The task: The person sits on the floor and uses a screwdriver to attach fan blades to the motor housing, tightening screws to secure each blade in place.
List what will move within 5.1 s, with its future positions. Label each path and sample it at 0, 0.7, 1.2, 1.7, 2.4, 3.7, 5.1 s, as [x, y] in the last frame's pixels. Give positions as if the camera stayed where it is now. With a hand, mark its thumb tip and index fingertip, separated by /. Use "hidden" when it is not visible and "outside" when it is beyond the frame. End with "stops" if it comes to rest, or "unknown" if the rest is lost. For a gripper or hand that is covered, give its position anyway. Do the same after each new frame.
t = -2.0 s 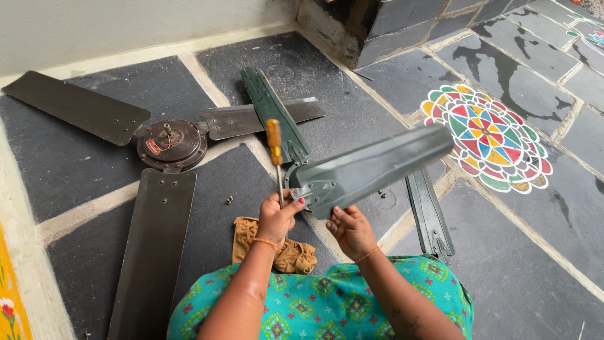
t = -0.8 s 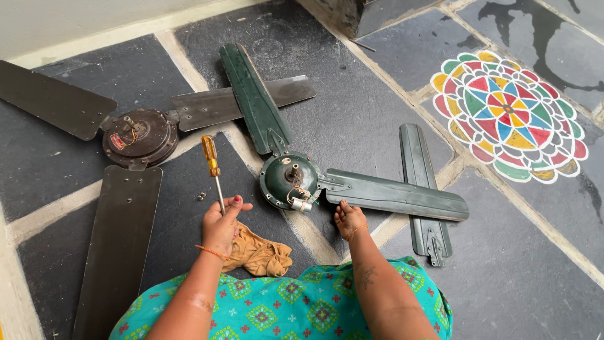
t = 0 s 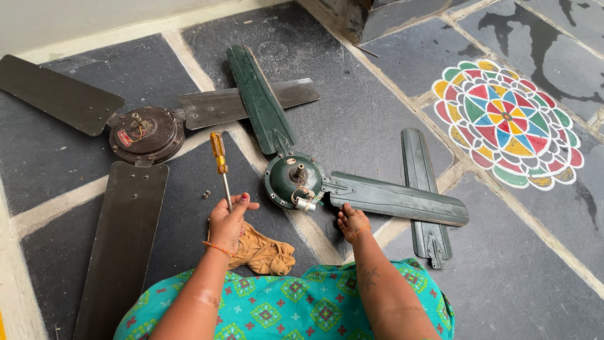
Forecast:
green fan blade: [396, 199] [396, 198] [393, 201] [390, 222] stops
right hand: [347, 202]/[346, 206] [346, 201]/[343, 204] [346, 206]/[344, 208] [325, 201]/[323, 206] [368, 192]/[377, 180] [375, 170]/[377, 173] [360, 179]/[360, 179]

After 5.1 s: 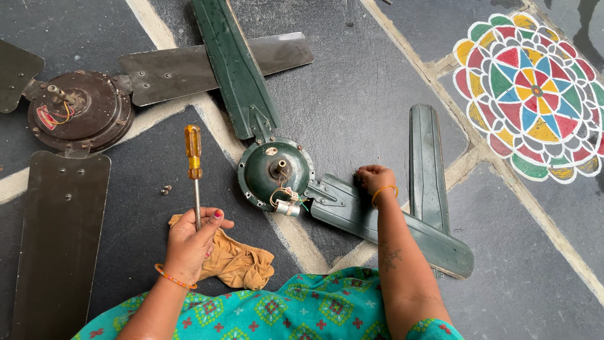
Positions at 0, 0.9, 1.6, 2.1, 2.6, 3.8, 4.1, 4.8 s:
yellow-handled screwdriver: [195, 177] [194, 178] [105, 165] [0, 191] [17, 176] [103, 164] [116, 171] [132, 169]
bunch of small screws: hidden [366, 174] hidden hidden hidden hidden hidden [189, 209]
left hand: [218, 214]/[220, 215] [217, 214]/[219, 216] [148, 192]/[156, 198] [50, 193]/[68, 196] [55, 178]/[78, 178] [152, 188]/[155, 190] [161, 197]/[162, 201] [169, 198]/[168, 202]
right hand: [359, 170]/[359, 170] [369, 164]/[364, 162] [326, 196]/[325, 193] [225, 209]/[222, 205] [209, 211]/[201, 198] [328, 230]/[338, 197] [325, 235]/[337, 184] [339, 233]/[335, 178]

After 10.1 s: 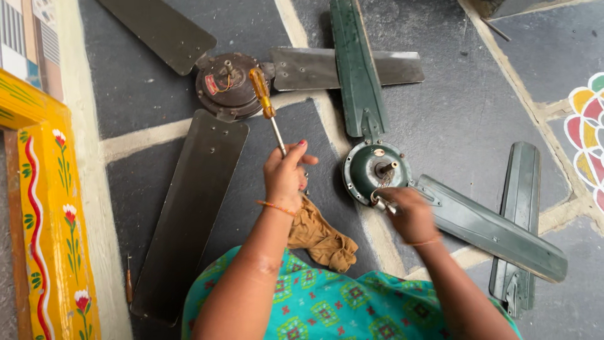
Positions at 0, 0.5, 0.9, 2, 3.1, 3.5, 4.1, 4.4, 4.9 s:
yellow-handled screwdriver: [272, 118] [240, 115] [220, 113] stops
left hand: [302, 143]/[301, 148] [268, 125]/[273, 130] [248, 119]/[253, 124] stops
right hand: [385, 207]/[380, 193] [308, 192]/[308, 185] [307, 187]/[307, 182] [307, 187]/[310, 184] [325, 201]/[322, 196] [332, 206]/[332, 201] [339, 204]/[339, 198] [336, 205]/[336, 199] [335, 205]/[335, 200]

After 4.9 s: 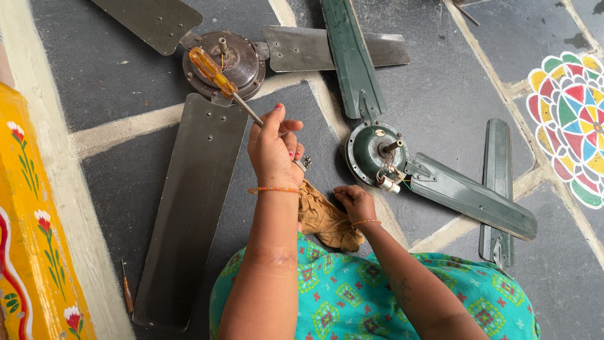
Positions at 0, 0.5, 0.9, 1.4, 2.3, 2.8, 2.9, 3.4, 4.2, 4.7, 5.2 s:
yellow-handled screwdriver: [242, 102] [240, 102] [242, 102] [243, 103] [262, 103] [294, 143] [295, 152] [315, 195] [358, 202] [316, 178] [341, 170]
left hand: [277, 107]/[278, 112] [276, 106]/[277, 112] [276, 107]/[276, 112] [277, 106]/[277, 112] [301, 121]/[299, 126] [322, 172]/[316, 173] [319, 181]/[313, 184] [340, 221]/[333, 225] [378, 238]/[367, 235] [334, 209]/[328, 209] [351, 205]/[344, 207]
right hand: [338, 196]/[337, 191] [335, 195]/[335, 191] [333, 192]/[334, 191] [335, 197]/[334, 188] [364, 226]/[367, 222] [479, 240]/[477, 232] [490, 241]/[489, 233] [507, 251]/[501, 242] outside/[601, 280] [474, 198]/[470, 192] [405, 184]/[406, 178]

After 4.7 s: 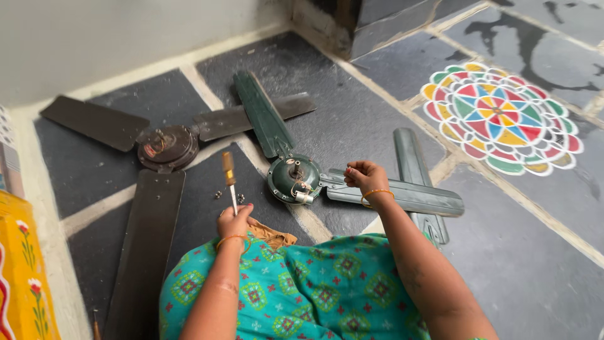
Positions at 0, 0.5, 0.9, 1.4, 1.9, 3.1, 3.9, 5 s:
yellow-handled screwdriver: [231, 184] [253, 176] [256, 174] [255, 172] [256, 172] [258, 173] [344, 151] [338, 149]
left hand: [250, 204]/[249, 206] [266, 199]/[264, 203] [269, 198]/[268, 201] [269, 195]/[267, 199] [269, 196]/[267, 200] [270, 197]/[269, 201] [296, 218]/[282, 190] [299, 227]/[287, 200]
right hand: [349, 168]/[349, 166] [327, 181]/[328, 177] [320, 179]/[318, 173] [321, 179]/[319, 174] [318, 179]/[316, 174] [313, 176]/[317, 171] [356, 145]/[368, 124] [343, 140]/[353, 125]

